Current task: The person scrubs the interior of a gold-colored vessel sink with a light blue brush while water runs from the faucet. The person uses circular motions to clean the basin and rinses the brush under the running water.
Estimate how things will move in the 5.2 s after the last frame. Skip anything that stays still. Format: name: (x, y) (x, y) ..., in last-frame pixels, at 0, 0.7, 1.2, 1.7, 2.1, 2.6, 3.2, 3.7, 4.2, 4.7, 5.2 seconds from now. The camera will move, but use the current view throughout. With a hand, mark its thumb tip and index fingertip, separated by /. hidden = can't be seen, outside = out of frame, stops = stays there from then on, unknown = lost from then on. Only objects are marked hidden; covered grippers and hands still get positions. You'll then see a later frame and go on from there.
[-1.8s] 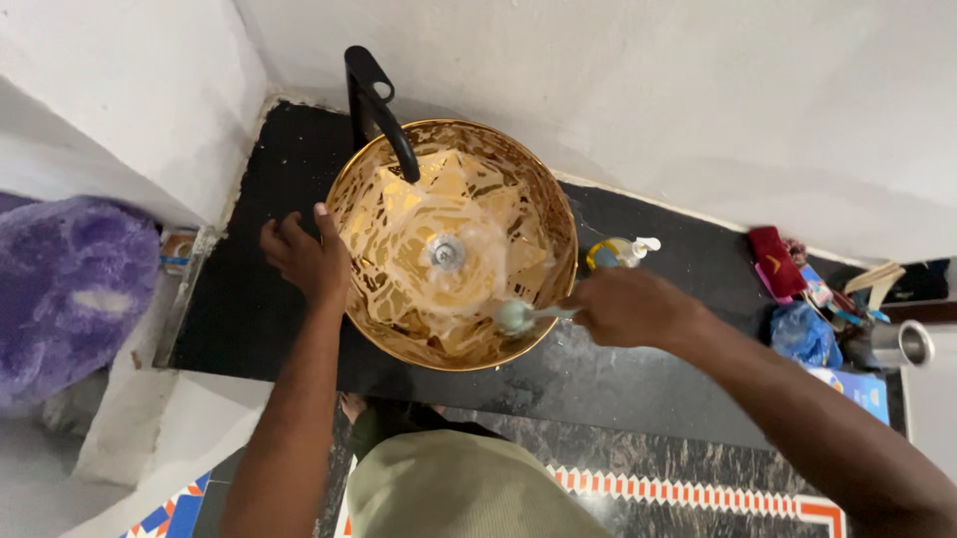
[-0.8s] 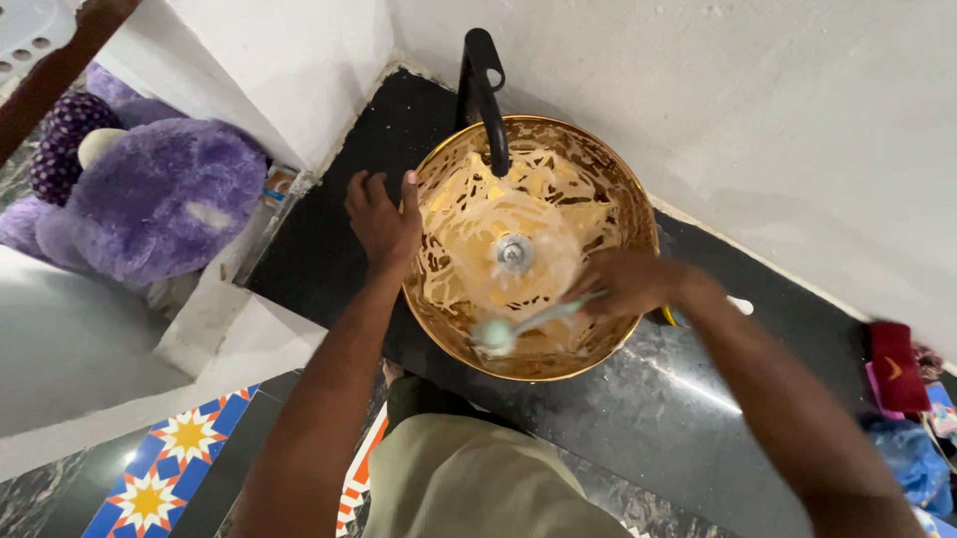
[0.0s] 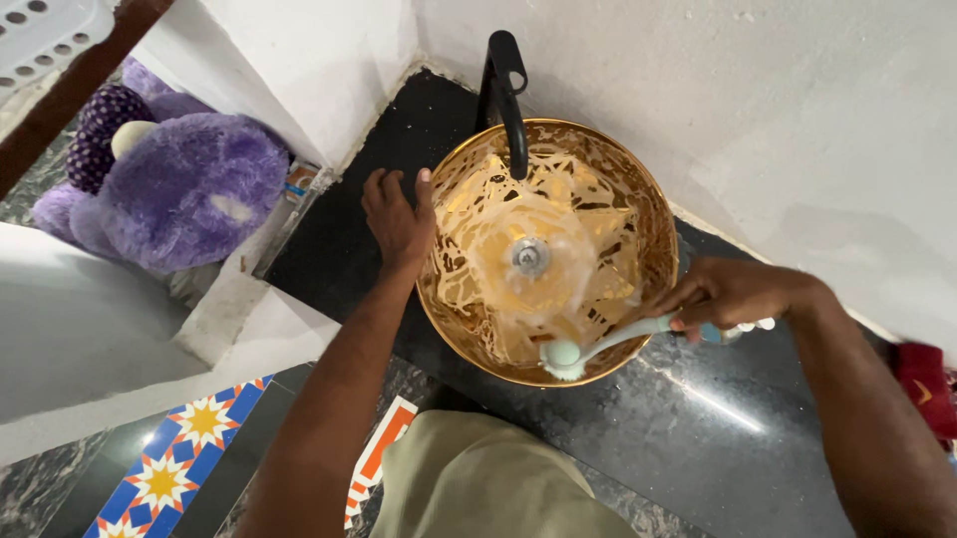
light blue scrub brush: (601, 344) (510, 315) (468, 280) (448, 278) (463, 210) (468, 196) (481, 189) (439, 227) (496, 198) (465, 236) (482, 257)
left hand: (426, 178)/(401, 174) (373, 177)/(391, 172) (357, 198)/(392, 189) (392, 191)/(395, 196) (391, 171)/(400, 192) (395, 158)/(405, 174) (410, 165)/(395, 152) (423, 174)/(402, 150) (430, 177)/(410, 150) (426, 176)/(412, 152) (429, 177)/(413, 158)
right hand: (667, 325)/(646, 318) (584, 330)/(565, 311) (516, 332)/(516, 304) (497, 339)/(500, 310) (475, 271)/(489, 251) (464, 254)/(481, 238) (470, 240)/(489, 223) (448, 281)/(458, 256) (490, 250)/(504, 230) (481, 292)/(484, 266) (498, 310)/(512, 286)

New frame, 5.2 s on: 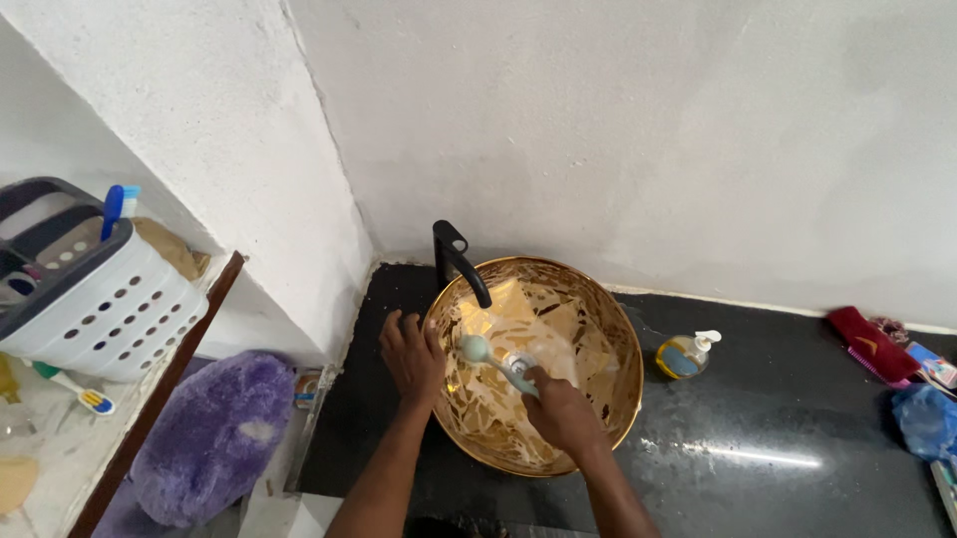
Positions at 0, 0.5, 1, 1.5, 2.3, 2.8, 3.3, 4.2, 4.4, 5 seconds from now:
light blue scrub brush: (495, 363) (479, 331) (484, 377) (489, 385) (480, 376) (500, 420) (500, 410) (564, 366) (573, 358) (542, 305)
right hand: (526, 398)/(527, 375) (505, 366)/(503, 345) (503, 395)/(502, 397) (508, 404)/(504, 392) (513, 397)/(506, 381) (543, 430)/(537, 416) (528, 444)/(522, 421) (580, 402)/(580, 391) (592, 387)/(593, 383) (559, 361)/(559, 334)

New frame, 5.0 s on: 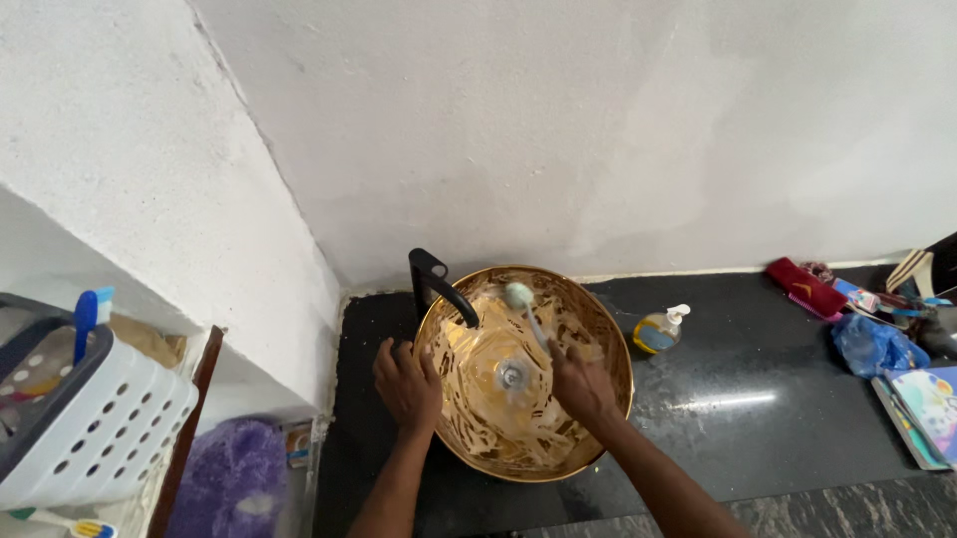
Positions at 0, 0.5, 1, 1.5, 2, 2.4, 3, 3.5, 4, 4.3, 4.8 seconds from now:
light blue scrub brush: (529, 314) (541, 304) (553, 293) (523, 306) (523, 303) (457, 340) (448, 335) (448, 345) (451, 357) (442, 352) (452, 406)
left hand: (425, 349)/(407, 343) (427, 352)/(407, 342) (426, 351)/(408, 341) (424, 348)/(404, 340) (422, 347)/(401, 338) (417, 347)/(400, 338) (413, 349)/(400, 339) (408, 351)/(399, 343) (399, 356)/(397, 352) (396, 359)/(394, 356) (397, 361)/(392, 359)
right hand: (556, 364)/(551, 339) (570, 347)/(562, 323) (566, 341)/(566, 316) (534, 359)/(537, 334) (526, 358)/(534, 334) (475, 379)/(475, 369) (463, 382)/(467, 362) (464, 392)/(467, 372) (469, 400)/(473, 382) (460, 401)/(462, 379) (480, 439)/(482, 418)

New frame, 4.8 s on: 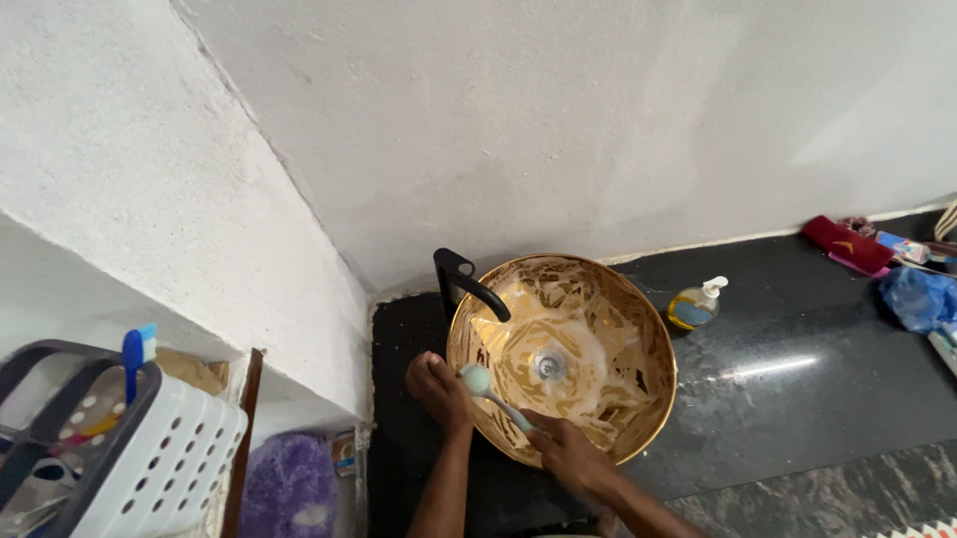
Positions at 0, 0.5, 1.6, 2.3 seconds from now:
light blue scrub brush: (495, 399) (493, 361) (582, 303) (631, 309)
left hand: (436, 358)/(431, 356) (437, 356)/(430, 354) (456, 351)/(436, 344) (483, 355)/(450, 341)
right hand: (527, 430)/(525, 409) (514, 391)/(521, 372) (611, 336)/(610, 326) (656, 326)/(651, 324)

